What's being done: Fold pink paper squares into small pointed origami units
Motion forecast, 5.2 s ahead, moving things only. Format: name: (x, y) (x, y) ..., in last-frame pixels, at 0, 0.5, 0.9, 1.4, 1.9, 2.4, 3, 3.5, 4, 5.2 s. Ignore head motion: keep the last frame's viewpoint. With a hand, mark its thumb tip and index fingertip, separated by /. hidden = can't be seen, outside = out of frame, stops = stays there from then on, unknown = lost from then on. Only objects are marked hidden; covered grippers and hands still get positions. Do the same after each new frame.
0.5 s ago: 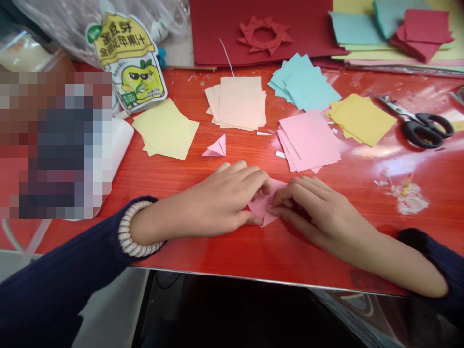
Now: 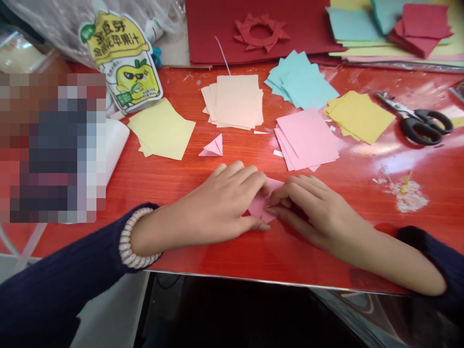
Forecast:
folded pink origami paper: (266, 200) (273, 200) (272, 198) (273, 196) (273, 199) (273, 214) (271, 212) (272, 210) (271, 210) (272, 214)
left hand: (275, 224)/(261, 201) (271, 225)/(261, 201) (264, 219)/(261, 198) (267, 222)/(261, 198) (263, 208)/(261, 196) (268, 198)/(266, 200) (265, 209)/(264, 206) (265, 210)/(263, 206) (265, 209)/(261, 207) (264, 225)/(262, 215)
right hand: (276, 205)/(277, 210) (302, 222)/(302, 218) (296, 249)/(271, 230) (296, 235)/(270, 216) (309, 221)/(294, 209) (308, 258)/(286, 252) (300, 240)/(277, 227) (314, 250)/(283, 238) (313, 249)/(284, 236) (317, 240)/(288, 234)

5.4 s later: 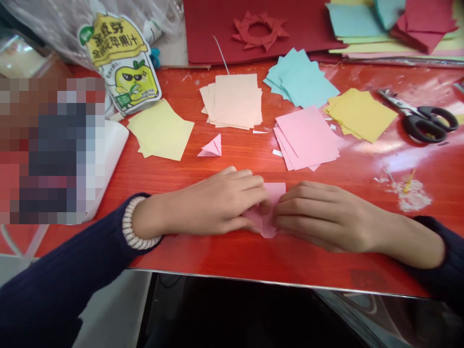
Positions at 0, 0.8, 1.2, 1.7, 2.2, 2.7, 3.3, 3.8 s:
folded pink origami paper: (269, 210) (263, 209) (262, 209) (266, 208) (273, 204) (272, 205) (256, 199) (266, 204)
left hand: (265, 229)/(256, 216) (267, 223)/(276, 193) (268, 227)/(278, 198) (273, 232)/(275, 195) (275, 223)/(276, 193) (273, 228)/(274, 193) (251, 208)/(269, 193) (250, 198)/(263, 201)
right hand: (291, 225)/(276, 230) (273, 212)/(273, 214) (274, 211)/(272, 213) (272, 205)/(283, 211) (295, 236)/(286, 227) (313, 235)/(283, 218) (299, 234)/(277, 207) (312, 243)/(291, 233)

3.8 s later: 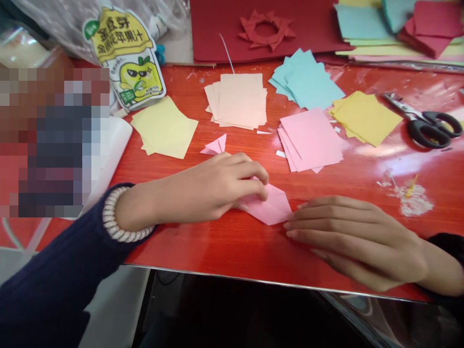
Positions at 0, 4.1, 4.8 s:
folded pink origami paper: (269, 204) (267, 215) (270, 212)
left hand: (253, 198)/(266, 202) (259, 247)/(258, 236) unknown
right hand: (314, 244)/(293, 234) (281, 221)/(279, 223) (278, 220)/(283, 222)

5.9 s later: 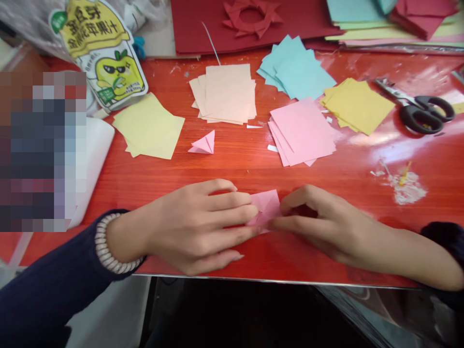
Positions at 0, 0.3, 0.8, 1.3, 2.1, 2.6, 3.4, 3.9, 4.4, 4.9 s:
folded pink origami paper: (265, 209) (263, 211) (267, 205) (265, 194) (263, 188) (263, 187) (260, 181) (260, 187) (259, 187) (266, 187)
left hand: (238, 253)/(258, 233) (235, 254)/(249, 231) (244, 227)/(253, 218) (253, 212)/(258, 206) (263, 192)/(263, 166) (257, 195)/(262, 163) (249, 220)/(264, 191) (233, 218)/(248, 199) (250, 195)/(243, 175) (260, 181)/(258, 183)
right hand: (294, 224)/(270, 226) (290, 228)/(273, 227) (287, 230)/(279, 225) (284, 211)/(273, 208) (277, 183)/(278, 185) (274, 180)/(276, 182) (287, 214)/(267, 193) (309, 210)/(279, 194) (298, 207)/(280, 198) (295, 204)/(280, 202)

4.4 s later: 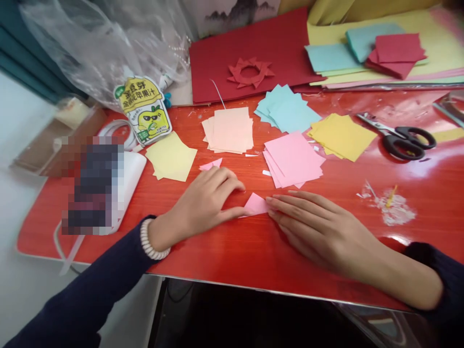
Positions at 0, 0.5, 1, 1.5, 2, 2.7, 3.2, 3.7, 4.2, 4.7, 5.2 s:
left hand: (247, 212)/(242, 195) (255, 201)/(253, 203) (264, 210)/(258, 199) (254, 203)/(254, 206) (250, 212)/(249, 207) (249, 221)/(257, 211) (251, 206)/(249, 209) (251, 213)/(258, 208) (250, 214)/(253, 215) (252, 214)/(253, 209) (247, 214)/(245, 214)
right hand: (286, 224)/(271, 216) (282, 221)/(271, 219) (272, 198)/(265, 200) (273, 206)/(266, 205) (275, 212)/(267, 210) (277, 215)/(268, 209) (275, 210)/(266, 206) (276, 212)/(272, 217) (275, 214)/(270, 215) (277, 216)/(267, 211) (279, 215)/(271, 212)

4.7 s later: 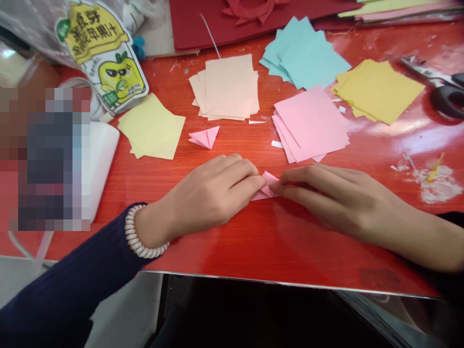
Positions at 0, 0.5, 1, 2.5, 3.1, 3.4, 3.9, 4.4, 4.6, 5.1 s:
folded pink origami paper: (268, 186) (268, 185) (268, 185) (266, 187) (278, 187) (279, 186) (278, 188) (270, 187) (277, 185) (310, 163)
left hand: (260, 196)/(260, 190) (252, 196)/(249, 196) (252, 197)/(250, 194) (248, 195)/(252, 193) (254, 206)/(277, 197) (252, 207)/(273, 199) (252, 207)/(273, 197) (275, 194)/(272, 177) (274, 191)/(270, 187) (320, 165)/(315, 152)
right hand: (293, 197)/(277, 192) (295, 196)/(282, 193) (294, 195)/(281, 192) (296, 195)/(283, 193) (299, 202)/(290, 195) (312, 194)/(310, 192) (308, 195)/(301, 192) (300, 195)/(284, 184) (311, 178)/(293, 164) (326, 165)/(319, 186)

